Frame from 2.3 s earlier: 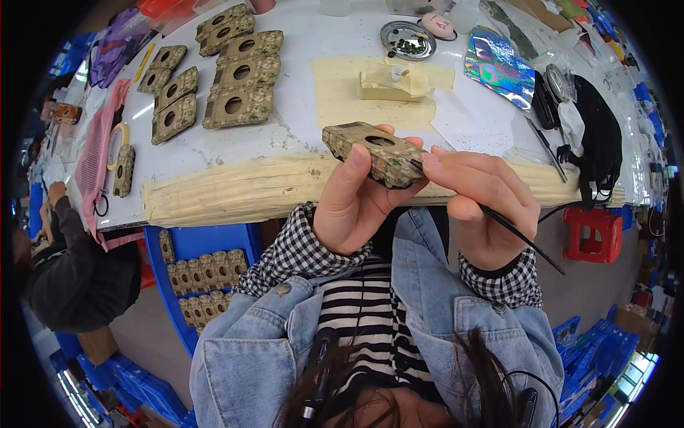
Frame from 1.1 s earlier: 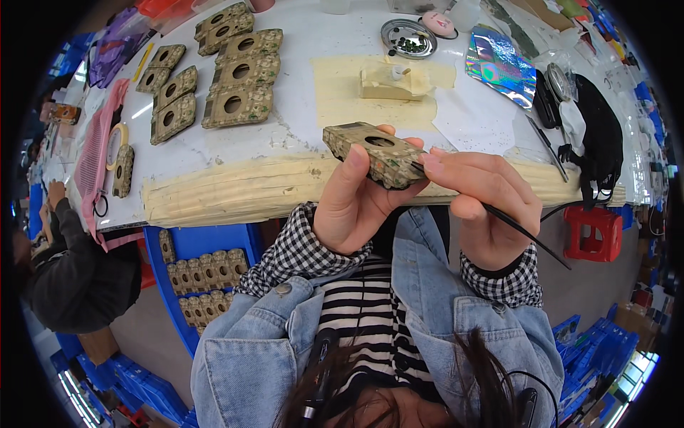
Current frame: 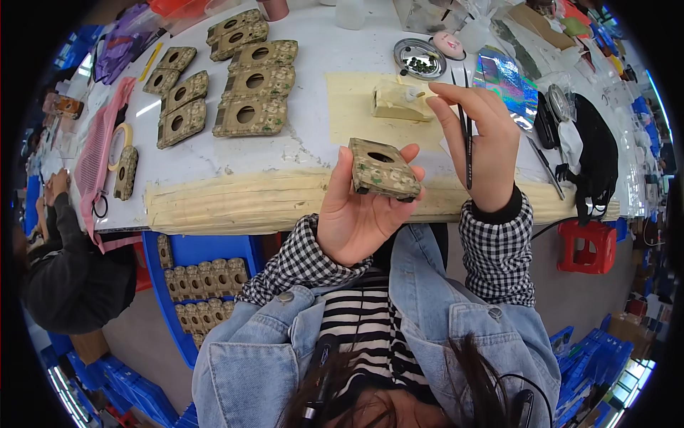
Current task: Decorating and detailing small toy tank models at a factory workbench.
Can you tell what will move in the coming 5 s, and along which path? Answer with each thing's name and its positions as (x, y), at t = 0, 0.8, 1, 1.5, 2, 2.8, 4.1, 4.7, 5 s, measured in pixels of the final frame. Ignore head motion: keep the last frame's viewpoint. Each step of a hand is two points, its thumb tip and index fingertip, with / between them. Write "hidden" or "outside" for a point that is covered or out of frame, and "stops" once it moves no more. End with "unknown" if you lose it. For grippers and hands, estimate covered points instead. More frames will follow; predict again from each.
camouflage toy tank hull: (384, 168) (384, 171) (388, 171) (389, 171) (366, 175) (324, 183) (194, 182) (201, 180) (201, 180)
black tweezers: (466, 128) (490, 149) (472, 154) (467, 157) (466, 157) (468, 115) (529, 124) (521, 116) (518, 104)
thin glue applicator stick: (420, 94) (423, 129) (416, 145) (410, 148) (409, 149) (424, 85) stops
holographic foil pouch: (508, 83) (508, 83) (508, 83) (508, 83) (508, 83) (508, 83) (503, 85) (509, 69) (504, 64)
right hand: (436, 104)/(443, 92) (446, 121)/(449, 108) (433, 137)/(426, 128) (426, 141)/(423, 132) (424, 139)/(421, 134) (440, 78)/(449, 75) (519, 124)/(524, 98) (528, 106)/(522, 93) (522, 96)/(521, 90)

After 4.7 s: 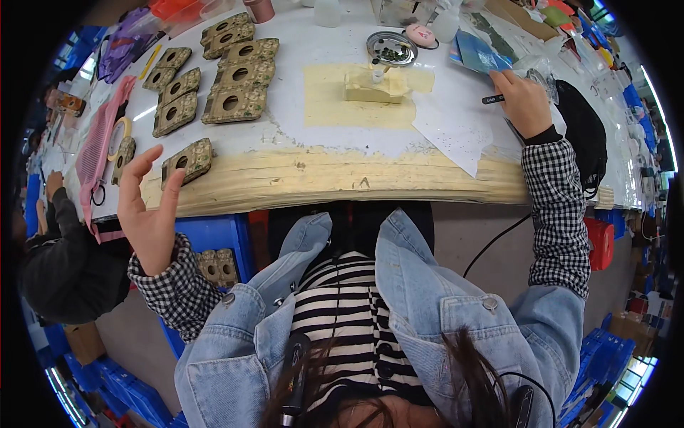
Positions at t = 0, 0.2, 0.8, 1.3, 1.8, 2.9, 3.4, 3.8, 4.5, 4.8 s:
black tweezers: (497, 98) (492, 87) (544, 144) (563, 178) (551, 185) (517, 133) (491, 194) (467, 213) (367, 211) (372, 212)
speckled white cloth: (453, 126) (453, 126) (453, 126) (453, 126) (453, 126) (453, 126) (457, 118) (440, 128) (391, 139) (377, 139)
left hand: (180, 174)/(161, 150) (307, 175)/(305, 161) (364, 149)/(358, 140) (300, 92)/(289, 90) (311, 16)/(307, 17) (411, 142)/(405, 136) (408, 138)/(409, 131) (377, 149)/(379, 140) (308, 134)/(320, 125) (296, 127)/(304, 118)
right hand: (503, 89)/(496, 75) (496, 79)/(493, 72) (525, 114)/(529, 102) (549, 148)/(553, 139) (538, 158)/(542, 152) (507, 124)/(513, 120) (488, 179)/(489, 173) (456, 198)/(460, 196) (352, 201)/(356, 197) (347, 194)/(350, 177)

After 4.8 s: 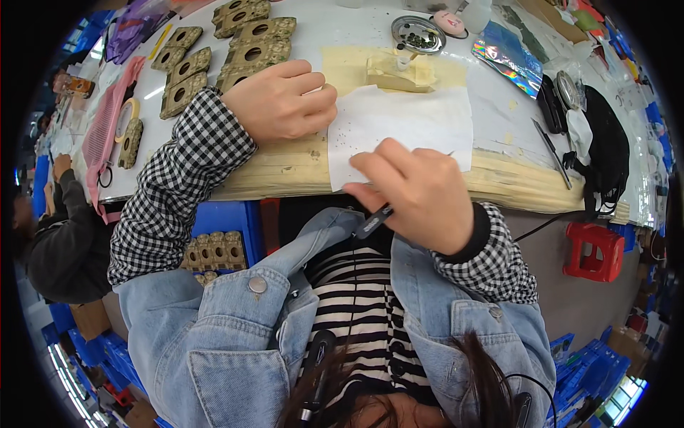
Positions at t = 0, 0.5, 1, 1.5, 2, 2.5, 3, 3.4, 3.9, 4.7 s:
black tweezers: (389, 210) (493, 140) (474, 101) (468, 99) (477, 102) (508, 171) (493, 143) (475, 112) (491, 115) (485, 124)
speckled white cloth: (400, 131) (397, 135) (399, 135) (399, 135) (398, 133) (397, 134) (396, 135) (394, 133) (393, 134) (382, 136)
left hand: (313, 112)/(322, 103) (319, 101)/(318, 88) (349, 88)/(336, 83) (357, 93)/(347, 86) (354, 84)/(343, 78) (327, 197)/(326, 175) (328, 192)/(325, 181) (317, 184)/(315, 174) (315, 176)/(312, 167) (293, 161)/(288, 154)
right hand: (364, 188)/(368, 171) (480, 126)/(476, 106) (462, 97)/(468, 88) (461, 98)/(464, 88) (465, 97)/(470, 86) (479, 164)/(489, 156) (475, 133)/(476, 118) (464, 113)/(465, 99) (463, 118)/(475, 117) (456, 132)/(464, 127)

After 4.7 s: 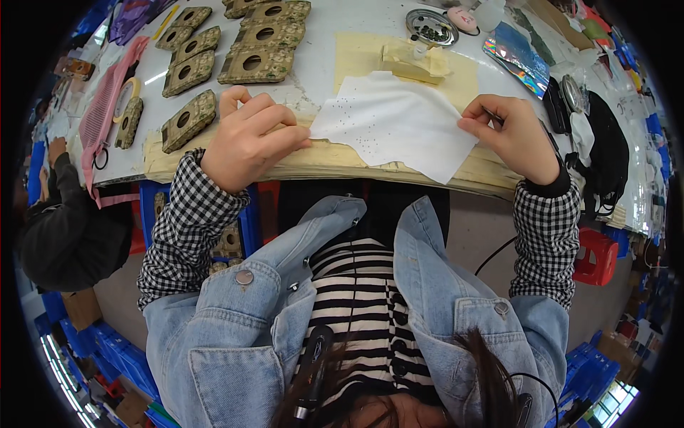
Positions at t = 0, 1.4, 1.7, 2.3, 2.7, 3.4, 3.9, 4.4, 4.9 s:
black tweezers: (496, 119) (357, 81) (302, 86) (296, 82) (290, 69) (317, 57) (406, 79) (472, 104) (479, 98)
speckled white cloth: (395, 123) (378, 121) (386, 125) (384, 121) (366, 129) (330, 128) (339, 131) (381, 133) (376, 130)
left hand: (304, 142)/(299, 135) (431, 198)/(431, 185) (434, 190)/(436, 179) (427, 193)/(429, 178) (399, 210)/(397, 195) (280, 188)/(286, 180) (265, 153)/(265, 150) (329, 120)/(323, 118) (341, 111)/(336, 103)
right hand: (467, 124)/(474, 120) (377, 73)/(365, 68) (325, 106)/(319, 90) (319, 105)/(323, 89) (291, 93)/(302, 81) (315, 65)/(330, 58) (390, 83)/(403, 89) (451, 103)/(455, 113) (457, 98)/(465, 105)

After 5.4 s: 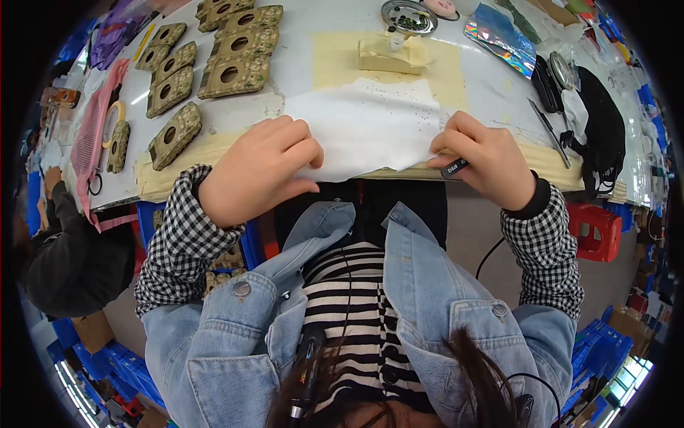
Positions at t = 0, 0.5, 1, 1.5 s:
black tweezers: (460, 165) (459, 174) (462, 112) (540, 127)
left hand: (310, 191)/(310, 164) (297, 168)/(294, 155) (303, 122)/(304, 106) (173, 178)/(150, 135)
right hand: (440, 163)/(447, 149) (438, 164)/(448, 155) (455, 112)/(435, 90) (522, 82)/(509, 83)

